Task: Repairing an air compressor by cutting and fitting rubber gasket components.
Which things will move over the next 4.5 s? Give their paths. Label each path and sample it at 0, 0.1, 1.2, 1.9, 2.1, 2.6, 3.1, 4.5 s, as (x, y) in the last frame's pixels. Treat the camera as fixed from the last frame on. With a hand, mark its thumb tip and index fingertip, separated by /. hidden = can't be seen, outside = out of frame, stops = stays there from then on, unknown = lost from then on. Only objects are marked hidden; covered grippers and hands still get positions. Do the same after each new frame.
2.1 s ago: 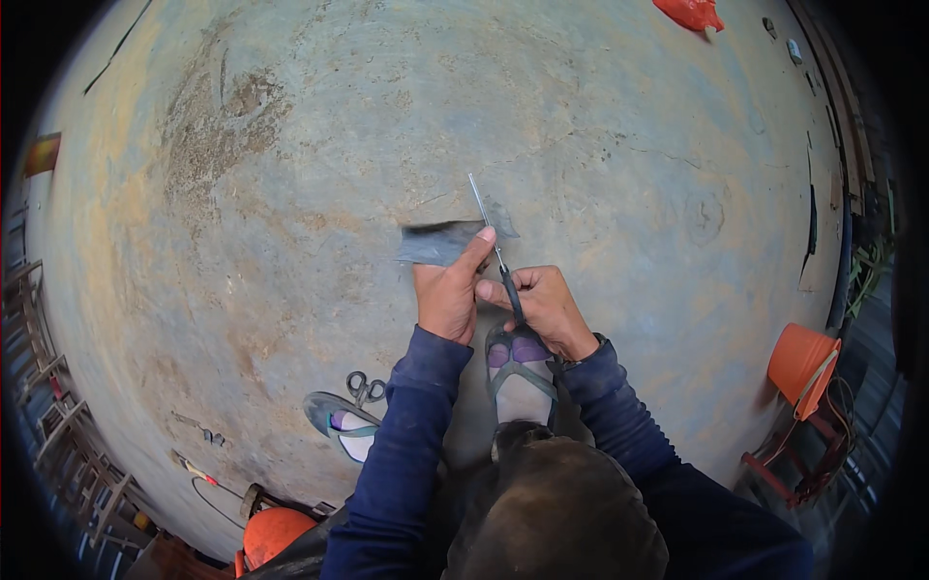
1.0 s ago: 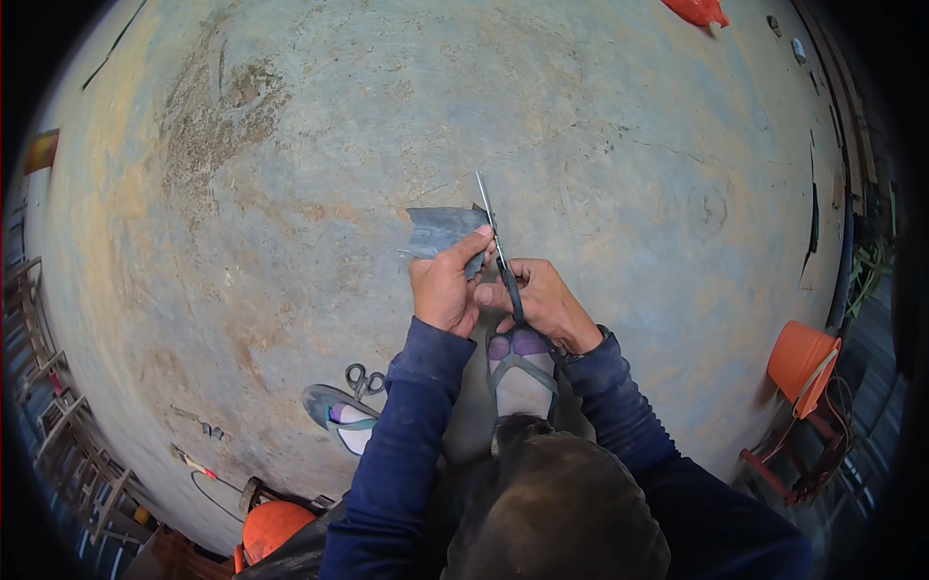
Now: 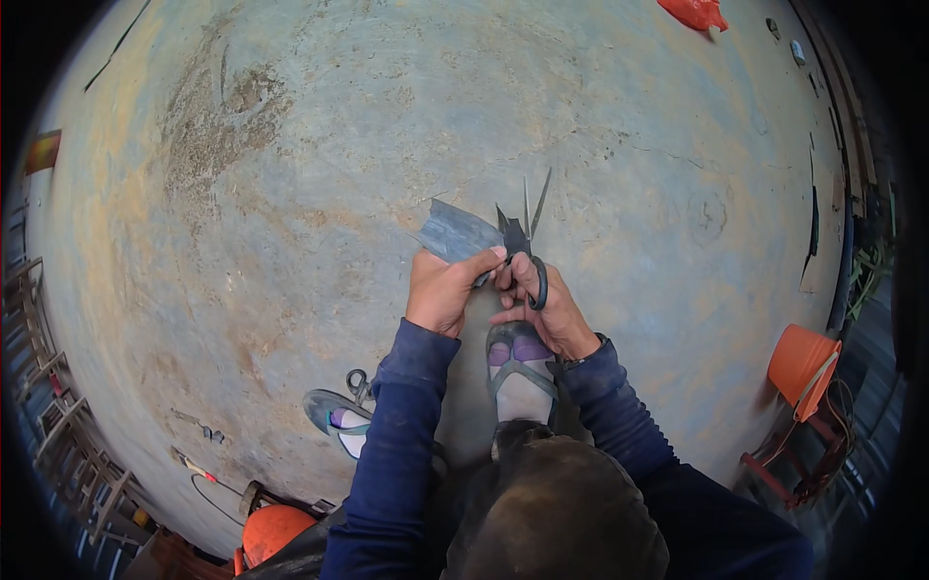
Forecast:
black-handled scissors with long blades: (530, 246) (534, 246) (500, 285) (501, 286) (501, 288) (504, 283) (506, 286) (503, 295)
left hand: (492, 246)/(489, 242) (487, 241)/(484, 238) (484, 254)/(468, 229) (482, 257)/(461, 225) (484, 261)/(464, 229) (483, 249)/(463, 222) (486, 260)/(474, 251) (486, 274)/(467, 251)
right hand: (513, 261)/(501, 285) (510, 267)/(508, 288) (482, 316)/(502, 319) (484, 318)/(516, 325) (489, 319)/(516, 329) (487, 312)/(514, 324) (487, 312)/(504, 318) (492, 325)/(502, 333)

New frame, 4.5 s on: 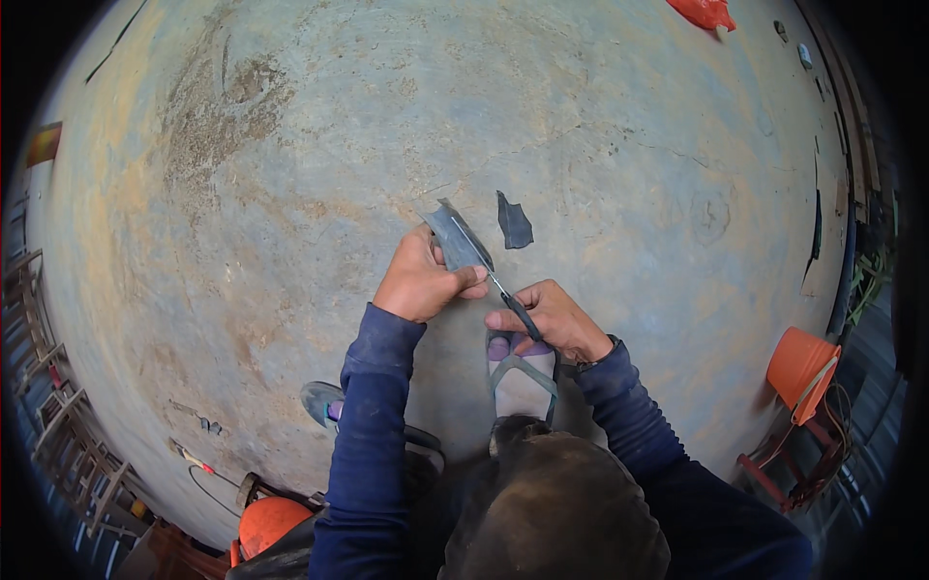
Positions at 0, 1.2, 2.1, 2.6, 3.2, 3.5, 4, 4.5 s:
black-handled scissors with long blades: (501, 290) (509, 298) (518, 273) (517, 272) (515, 270) (518, 270) (530, 270) (533, 255)
grey rubber piece: (459, 241) (474, 252) (482, 224) (483, 234) (489, 237) (486, 227) (498, 222) (493, 209)
left hand: (484, 269)/(466, 245) (494, 276)/(433, 209) (497, 248)/(469, 228) (497, 248)/(466, 228) (501, 255)/(478, 243) (497, 244)/(487, 234) (504, 225)/(493, 231) (507, 216)/(496, 222)
right hand: (490, 320)/(500, 328) (497, 319)/(501, 335) (498, 299)/(516, 312) (496, 295)/(509, 313) (501, 296)/(516, 320) (507, 295)/(527, 316) (511, 291)/(521, 306) (518, 288)/(523, 290)

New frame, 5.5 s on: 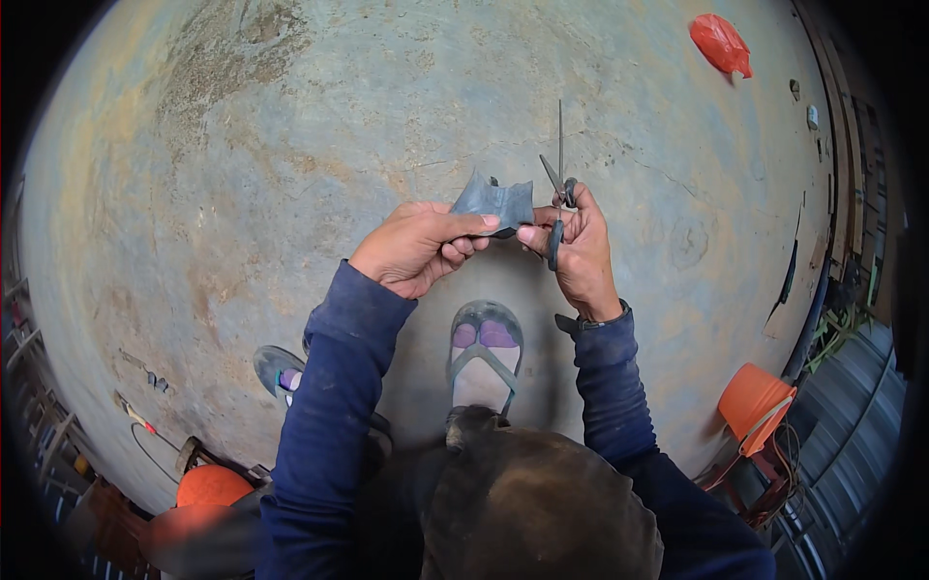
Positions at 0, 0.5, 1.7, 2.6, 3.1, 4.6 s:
black-handled scissors with long blades: (560, 193) (574, 192) (503, 204) (483, 234) (481, 232) (572, 199)
grey rubber piece: (492, 203) (473, 210) (405, 170) (468, 165) (467, 161) (445, 163)
narrow grey rubber strip: hidden (525, 207) (438, 128) stops
left hand: (490, 217)/(481, 227) (497, 220)/(487, 229) (411, 187)/(408, 178) (466, 195)/(443, 172) (469, 195)/(446, 168) (440, 187)/(426, 165)
right hand: (518, 232)/(550, 199) (527, 225)/(558, 189) (477, 214)/(505, 205) (455, 257)/(474, 274) (449, 261)/(473, 274) (561, 232)/(595, 230)

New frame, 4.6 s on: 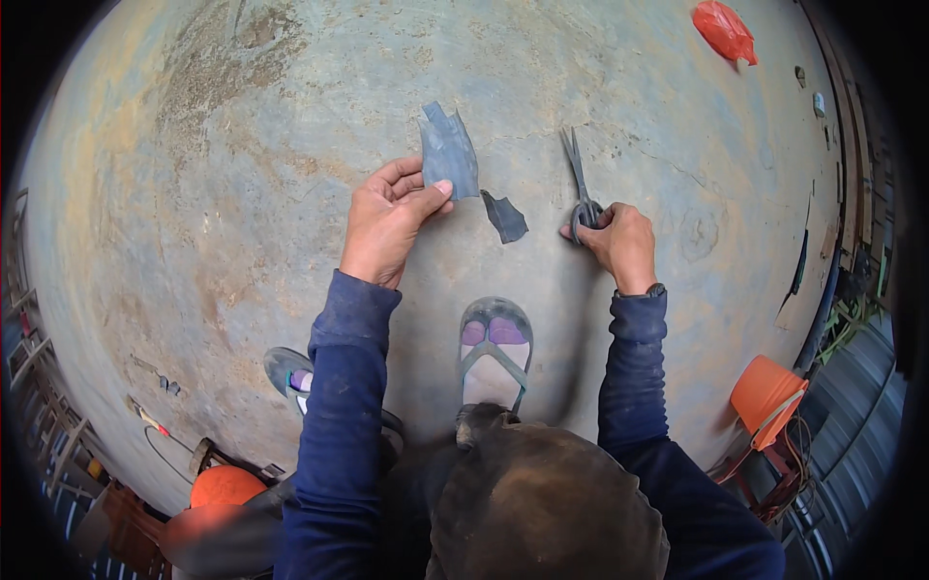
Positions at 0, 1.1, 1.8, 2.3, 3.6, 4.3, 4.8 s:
black-handled scissors with long blades: (582, 191) (527, 174) stops
grey rubber piece: (450, 159) (448, 201) (400, 171) (409, 181) (405, 169) stops
narrow grey rubber strip: (436, 115) (436, 115) (427, 124) (422, 130) hidden hidden hidden
narrow grey rubber strip: hidden (488, 238) (453, 126) (440, 123) hidden hidden hidden
left hand: (446, 184)/(431, 162) (414, 192)/(433, 177) (384, 189)/(381, 179) (403, 198)/(398, 196) (411, 197)/(412, 186) (406, 191)/(416, 186) (410, 190)/(422, 184)
right hand: (571, 226)/(606, 223) (493, 257)/(510, 292) (461, 141)/(471, 170) (438, 148)/(462, 150) (421, 172)/(435, 174) (423, 183)/(438, 178) (425, 184)/(436, 183)

